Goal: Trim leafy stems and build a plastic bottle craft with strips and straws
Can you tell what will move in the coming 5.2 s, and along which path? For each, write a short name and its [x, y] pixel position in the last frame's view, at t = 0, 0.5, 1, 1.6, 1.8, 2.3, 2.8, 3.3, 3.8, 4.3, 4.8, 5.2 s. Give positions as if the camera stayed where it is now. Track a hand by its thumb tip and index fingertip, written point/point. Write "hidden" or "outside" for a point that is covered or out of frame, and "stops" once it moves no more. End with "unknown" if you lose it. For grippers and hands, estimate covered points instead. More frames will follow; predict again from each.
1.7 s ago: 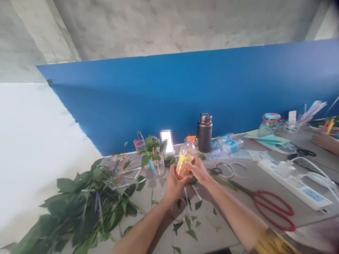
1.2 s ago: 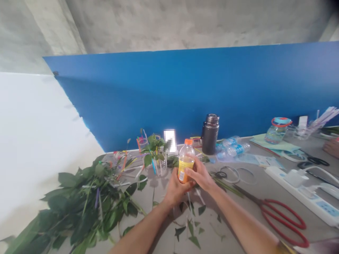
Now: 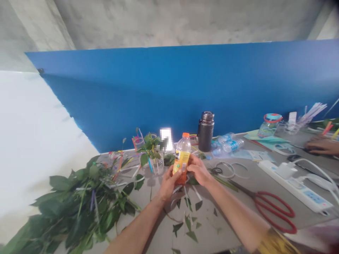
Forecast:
clear plastic juice bottle: [182, 159] [183, 157] [181, 159] [180, 158] [180, 159] [182, 160] [183, 160] [183, 161] [188, 163] [188, 164] [184, 161] [184, 163]
orange bottle cap: [186, 135] [187, 136] [185, 136] [183, 138] [183, 137] [183, 137] [185, 137] [185, 137] [193, 141] [194, 142] [185, 138] [184, 138]
yellow and orange bottle label: [181, 165] [182, 165] [180, 166] [179, 165] [179, 166] [181, 167] [183, 168] [183, 168] [187, 171] [186, 172] [184, 168] [185, 169]
black-handled scissors: [215, 170] [215, 170] [215, 170] [215, 170] [215, 170] [215, 170] [215, 170] [213, 174] [218, 158] [204, 141] [202, 149] [199, 153]
left hand: [182, 169]/[181, 166] [185, 172]/[183, 167] [182, 171]/[183, 169] [184, 173]/[183, 167] [184, 172]/[184, 169] [185, 173]/[184, 170] [186, 175]/[186, 173] [186, 176]/[185, 174] [191, 181]/[189, 177] [190, 180]/[188, 176] [187, 175]/[187, 168] [184, 171]/[189, 169]
right hand: [188, 170]/[180, 156] [185, 167]/[180, 159] [187, 173]/[178, 159] [184, 171]/[178, 160] [186, 169]/[179, 160] [214, 155]/[212, 158] [225, 164]/[221, 164] [219, 172]/[214, 171] [221, 158]/[219, 158] [201, 148]/[198, 144] [199, 152]/[193, 157] [193, 159]/[190, 161]

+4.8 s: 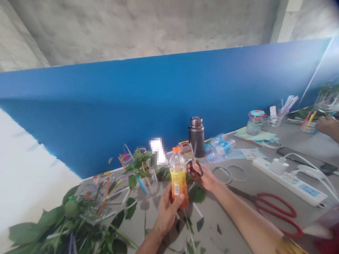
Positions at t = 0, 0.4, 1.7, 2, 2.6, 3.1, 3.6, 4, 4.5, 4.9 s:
clear plastic juice bottle: [179, 176] [179, 178] [186, 183] [181, 178] [181, 179] [182, 181] [182, 182] [184, 183] [183, 184] [179, 203]
orange bottle cap: [176, 150] [175, 149] [192, 158] [183, 154] [184, 153] [188, 157] [189, 157] [190, 159] [192, 162] [193, 165]
yellow and orange bottle label: [179, 185] [181, 185] [185, 191] [180, 186] [180, 187] [180, 187] [180, 188] [182, 190] [181, 190] [177, 210]
black-handled scissors: [194, 162] [191, 166] hidden [192, 187] [192, 186] hidden hidden hidden hidden hidden
left hand: [183, 193]/[183, 183] [179, 189]/[185, 184] [190, 202]/[184, 184] [186, 195]/[181, 185] [184, 194]/[180, 185] [184, 197]/[178, 183] [181, 198]/[177, 181] [183, 200]/[180, 184] [184, 202]/[182, 189] [172, 216]/[189, 209]
right hand: [193, 163]/[188, 169] [187, 173]/[185, 174] unknown

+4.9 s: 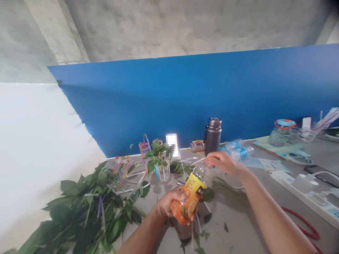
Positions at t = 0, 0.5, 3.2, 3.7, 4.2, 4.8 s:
clear plastic juice bottle: [191, 192] [197, 181] [197, 177] [193, 179] [182, 167] [179, 166]
orange bottle cap: [208, 162] [206, 156] [205, 159] [210, 151] [213, 160] [216, 172]
yellow and orange bottle label: [189, 198] [195, 186] hidden [191, 185] [182, 176] [182, 175]
left hand: [185, 201]/[199, 200] [200, 199]/[197, 186] unknown
right hand: [206, 159]/[209, 168] [204, 155]/[208, 164] [210, 161]/[207, 155] [213, 154]/[212, 152] [219, 169]/[217, 168] [201, 195]/[198, 189]

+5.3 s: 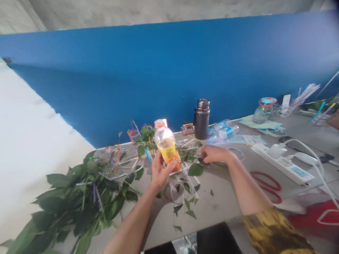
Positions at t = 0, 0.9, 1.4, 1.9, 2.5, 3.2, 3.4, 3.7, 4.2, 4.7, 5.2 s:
clear plastic juice bottle: [167, 147] [171, 151] [175, 155] [175, 155] [174, 154] [175, 156] [175, 157] [173, 155] [174, 154] [171, 152] [175, 153]
yellow and orange bottle label: [170, 155] [172, 156] [176, 159] [175, 158] [174, 158] [175, 158] [176, 160] [173, 159] [175, 160] [172, 159] [175, 160]
black-handled scissors: [200, 157] [191, 195] [194, 196] [194, 198] [195, 199] [191, 200] [186, 202] [187, 202] [190, 202] [193, 197] [191, 198]
left hand: [177, 161]/[172, 152] [166, 150]/[177, 153] [170, 151]/[181, 157] [170, 152]/[181, 154] [169, 153]/[181, 153] [169, 154]/[181, 154] [171, 155]/[182, 155] [168, 154]/[179, 157] [170, 155]/[181, 159] [168, 153]/[178, 157] [170, 154]/[181, 159]
right hand: [206, 162]/[204, 162] [200, 200]/[191, 214] [203, 203]/[193, 209] [205, 207]/[195, 215] [209, 201]/[197, 228] [203, 209]/[189, 222] [190, 216]/[187, 232] [195, 211]/[190, 222] [199, 208]/[195, 221] [202, 192]/[198, 220] [198, 197]/[198, 220]

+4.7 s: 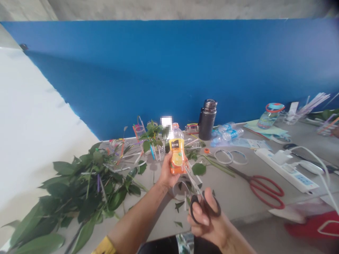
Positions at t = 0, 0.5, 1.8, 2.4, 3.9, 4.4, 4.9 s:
clear plastic juice bottle: [177, 150] [180, 151] [186, 154] [182, 148] hidden [189, 140] [191, 140]
yellow and orange bottle label: [177, 156] [180, 157] [185, 162] [183, 154] hidden [188, 147] [191, 146]
black-handled scissors: [199, 193] [197, 194] [198, 188] [194, 173] [196, 149] [199, 150] [199, 149]
left hand: [174, 150]/[183, 154] [176, 151]/[186, 157] [181, 155]/[193, 163] [179, 148]/[189, 155] unknown
right hand: [207, 190]/[201, 217] [202, 195]/[200, 217] [203, 191]/[196, 210] [198, 170]/[196, 191] [201, 145]/[197, 159] [188, 151]/[188, 148] [187, 155]/[192, 147]

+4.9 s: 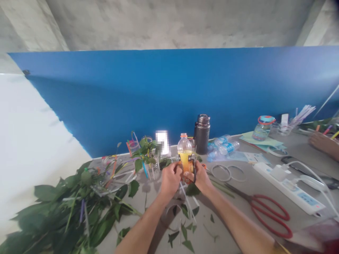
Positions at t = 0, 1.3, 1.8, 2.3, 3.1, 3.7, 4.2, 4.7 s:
clear plastic juice bottle: [185, 157] [182, 159] [176, 154] [175, 155] [180, 155] [187, 159] [186, 158] [194, 157]
yellow and orange bottle label: [186, 163] [182, 159] [176, 155] [175, 155] [179, 156] [182, 162] [179, 161] [179, 167]
black-handled scissors: [194, 167] [193, 168] [192, 173] [192, 172] [197, 172] [200, 164] [197, 164] [202, 163]
left hand: [182, 169]/[183, 166] [184, 166]/[185, 161] [179, 161]/[179, 160] [180, 163]/[179, 161] [181, 159]/[180, 154] [185, 162]/[188, 164] [185, 163]/[183, 159] [180, 162]/[175, 160]
right hand: [182, 174]/[187, 164] [185, 169]/[186, 172] [192, 173]/[191, 188] [197, 168]/[194, 188] [201, 165]/[200, 184] [203, 159]/[200, 177] [187, 169]/[191, 165] [193, 163]/[195, 163]

